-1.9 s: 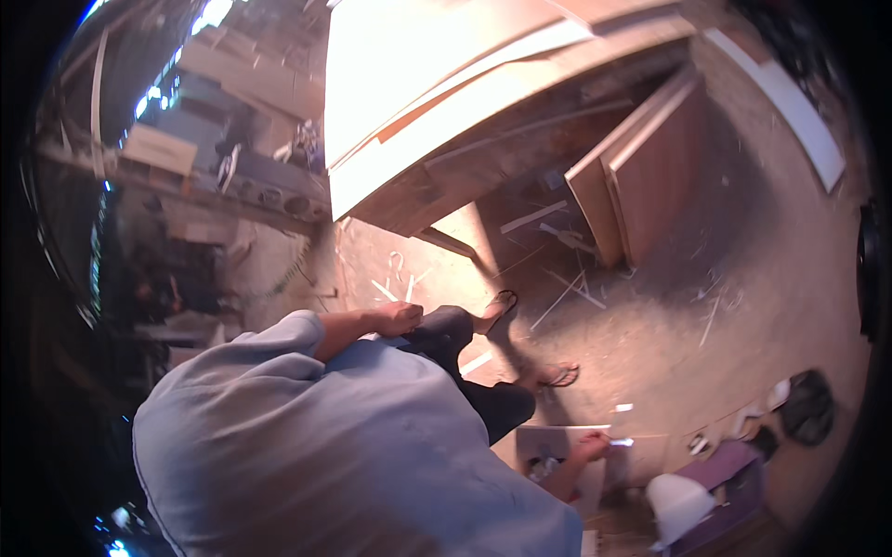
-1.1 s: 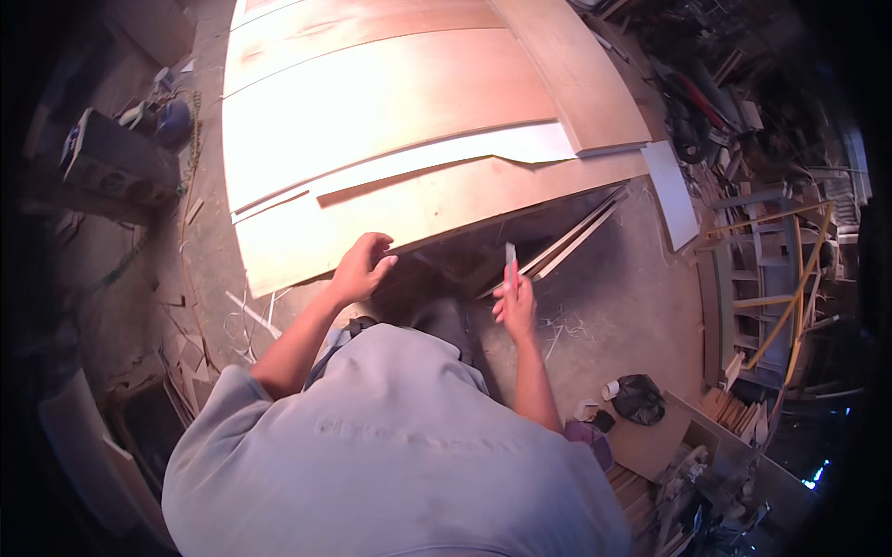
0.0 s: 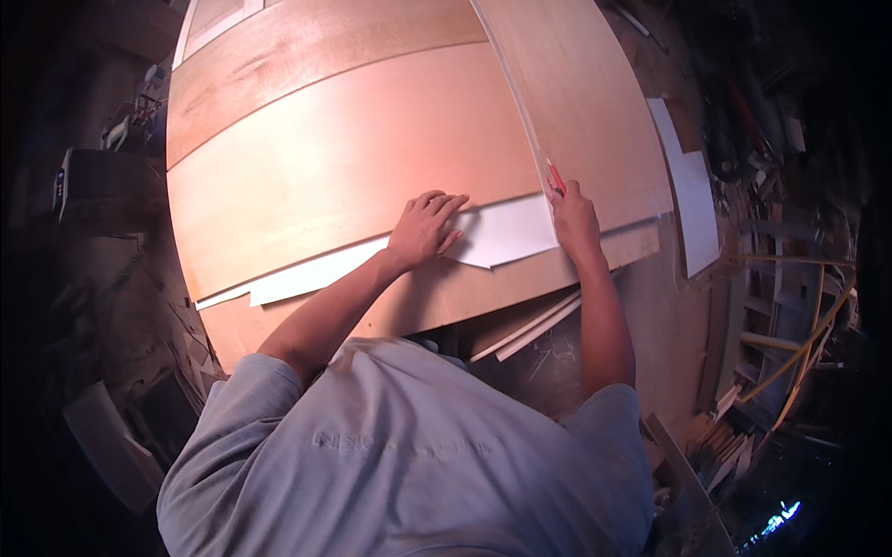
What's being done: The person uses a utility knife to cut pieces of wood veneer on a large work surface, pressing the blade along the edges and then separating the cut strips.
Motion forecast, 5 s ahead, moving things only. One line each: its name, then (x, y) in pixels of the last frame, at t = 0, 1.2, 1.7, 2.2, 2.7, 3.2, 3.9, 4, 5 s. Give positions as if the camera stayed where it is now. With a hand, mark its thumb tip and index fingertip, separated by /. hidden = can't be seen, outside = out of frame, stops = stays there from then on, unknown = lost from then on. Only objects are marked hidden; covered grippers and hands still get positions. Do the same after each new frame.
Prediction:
red utility knife: (555, 178) outside outside outside outside (491, 20) (530, 117) (533, 119) (570, 267)
left hand: (457, 235)/(463, 199) (412, 175)/(408, 153) (414, 174)/(410, 154) (414, 173)/(409, 153) (413, 169)/(407, 148) (410, 167)/(404, 144) (407, 172)/(401, 145) (405, 175)/(399, 149) (361, 278)/(355, 255)
right hand: (551, 190)/(566, 192) outside outside outside outside (497, 24)/(504, 25) (537, 127)/(547, 124) (538, 132)/(549, 129) (571, 281)/(580, 273)

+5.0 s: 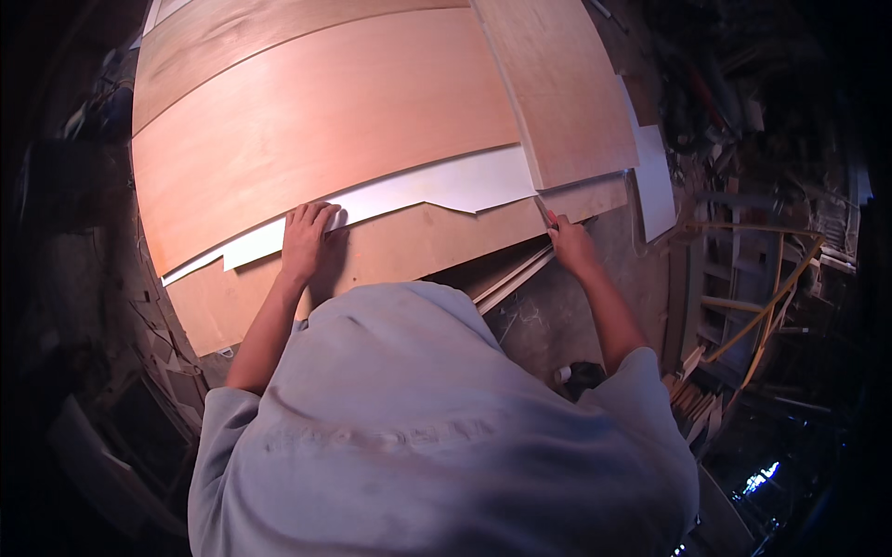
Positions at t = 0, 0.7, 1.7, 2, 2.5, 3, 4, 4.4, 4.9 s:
red utility knife: (548, 216) (382, 215) (182, 261) (183, 259) (197, 250) (256, 223) (453, 148) (501, 141) (516, 139)
left hand: (342, 232)/(336, 207) (263, 268)/(250, 254) (177, 273)/(177, 275) (177, 271)/(179, 274) (176, 270)/(178, 274) (167, 281)/(162, 289) (265, 248)/(227, 246) stops
right hand: (550, 229)/(557, 222) (382, 235)/(385, 229) (188, 262)/(192, 248) (188, 255)/(190, 246) (203, 247)/(206, 239) (270, 221)/(269, 212) (467, 151)/(463, 143) (514, 144)/(510, 136) (530, 144)/(526, 136)

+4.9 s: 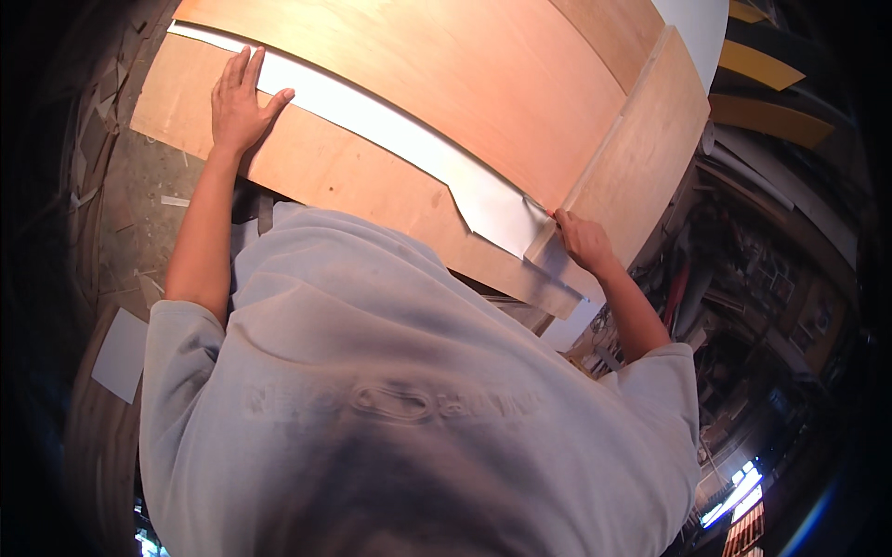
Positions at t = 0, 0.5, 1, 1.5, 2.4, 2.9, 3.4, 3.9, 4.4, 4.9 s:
red utility knife: (553, 214) (554, 216) (561, 223) (564, 224) (564, 221) (531, 205) (442, 175) (280, 253) (362, 261) (306, 308)
wide white veneer strip: (374, 121) (374, 121) (374, 121) (374, 121) (367, 112) (356, 120) (301, 151) (304, 189) hidden hidden
thin white veneer sliver: hidden hidden hidden hidden hidden hidden hidden hidden (246, 65) (228, 210)
right hand: (559, 228)/(562, 220) (561, 229)/(563, 222) (573, 238)/(573, 229) (577, 232)/(577, 228) (569, 223)/(575, 226) (523, 219)/(532, 217) (406, 184)/(424, 174) (249, 238)/(277, 232) (335, 253)/(359, 262) (306, 288)/(320, 296)

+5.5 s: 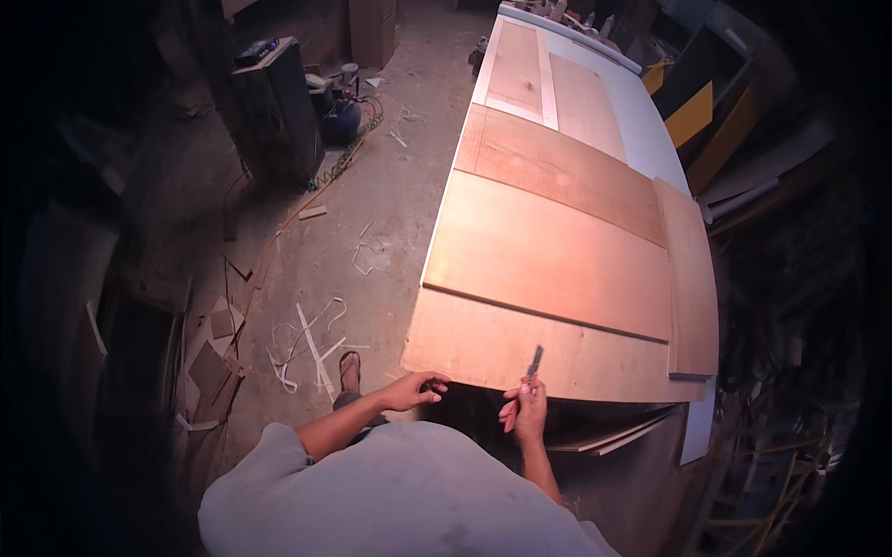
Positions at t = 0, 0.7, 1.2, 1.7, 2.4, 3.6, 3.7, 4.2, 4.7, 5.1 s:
red utility knife: (527, 384) (320, 261) (384, 141) (443, 96) (483, 85) (490, 92) (491, 94) (544, 151) (656, 259) (657, 267)
left hand: (441, 399)/(451, 381) (317, 244)/(323, 258) (385, 127)/(387, 137) (445, 92)/(445, 102) (489, 82)/(492, 92) (495, 89)/(494, 100) (496, 90)/(495, 103) (510, 121)/(515, 132) (508, 153)/(524, 154) (504, 154)/(520, 155)
right hand: (529, 384)/(523, 380) (333, 239)/(314, 257) (394, 123)/(377, 142) (453, 90)/(435, 97) (482, 87)/(490, 86) (488, 88)/(488, 96) (489, 89)/(489, 97) (548, 147)/(547, 156) (652, 255)/(650, 266) (656, 263)/(652, 272)

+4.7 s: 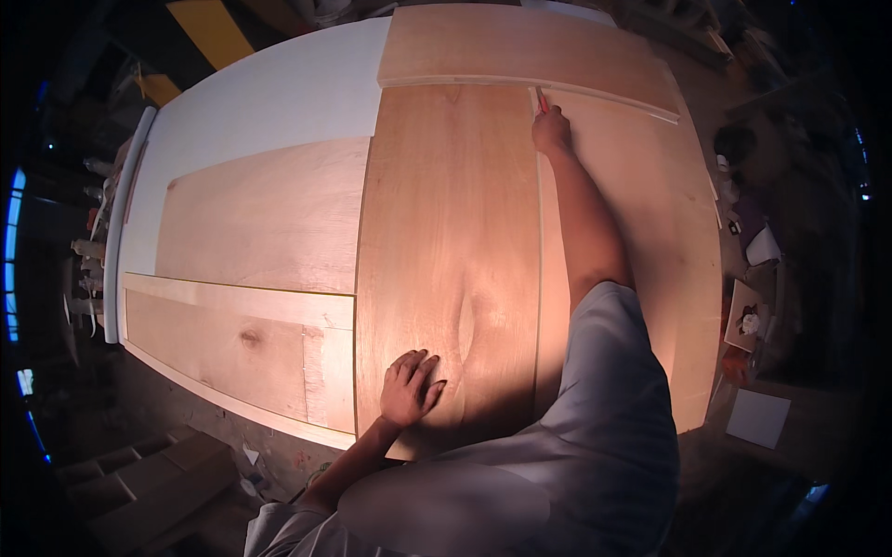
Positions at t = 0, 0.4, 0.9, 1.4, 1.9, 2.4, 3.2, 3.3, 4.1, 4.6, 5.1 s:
red utility knife: (542, 103) (535, 95) (535, 95) (545, 94) (541, 128) (545, 206) (542, 409) (541, 425) (484, 450) (400, 162) (412, 88)
left hand: (441, 384)/(435, 358) (440, 387)/(435, 362) (440, 386)/(434, 363) (441, 387)/(435, 362) (442, 383)/(436, 358) (443, 376)/(435, 352) (426, 454)/(443, 429) (424, 453)/(443, 429) (391, 449)/(382, 419) (283, 397)/(261, 373) (291, 410)/(270, 387)
right hand: (539, 109)/(550, 114) (533, 98)/(539, 105) (533, 98)/(537, 105) (532, 105)/(538, 105) (542, 146)/(553, 144) (546, 228)/(559, 223) (536, 427)/(551, 419) (533, 443)/(546, 436) (471, 467)/(477, 457) (395, 169)/(409, 168) (407, 93)/(421, 102)

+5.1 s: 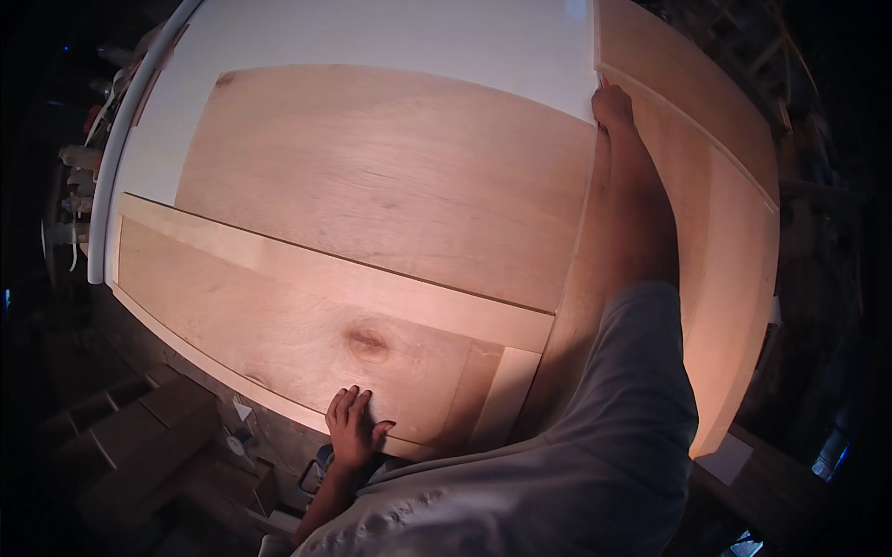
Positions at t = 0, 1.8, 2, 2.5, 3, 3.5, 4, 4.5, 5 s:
red utility knife: (604, 81) (573, 261) (554, 329) (517, 429) (486, 502) (466, 347) (279, 125) (255, 55) (259, 55)
left hand: (393, 425)/(365, 394) (399, 427)/(367, 382) (401, 423)/(369, 376) (400, 417)/(372, 366) (403, 417)/(371, 371) (334, 375)/(312, 340) (215, 164)/(200, 148) (232, 125)/(217, 114) (231, 123)/(219, 113)
right hand: (599, 83)/(604, 98) (565, 279)/(577, 275) (546, 345)/(562, 340) (506, 444)/(521, 439) (477, 510)/(489, 495) (459, 370)/(463, 352) (281, 141)/(288, 131) (255, 57)/(266, 49) (258, 58)/(269, 50)

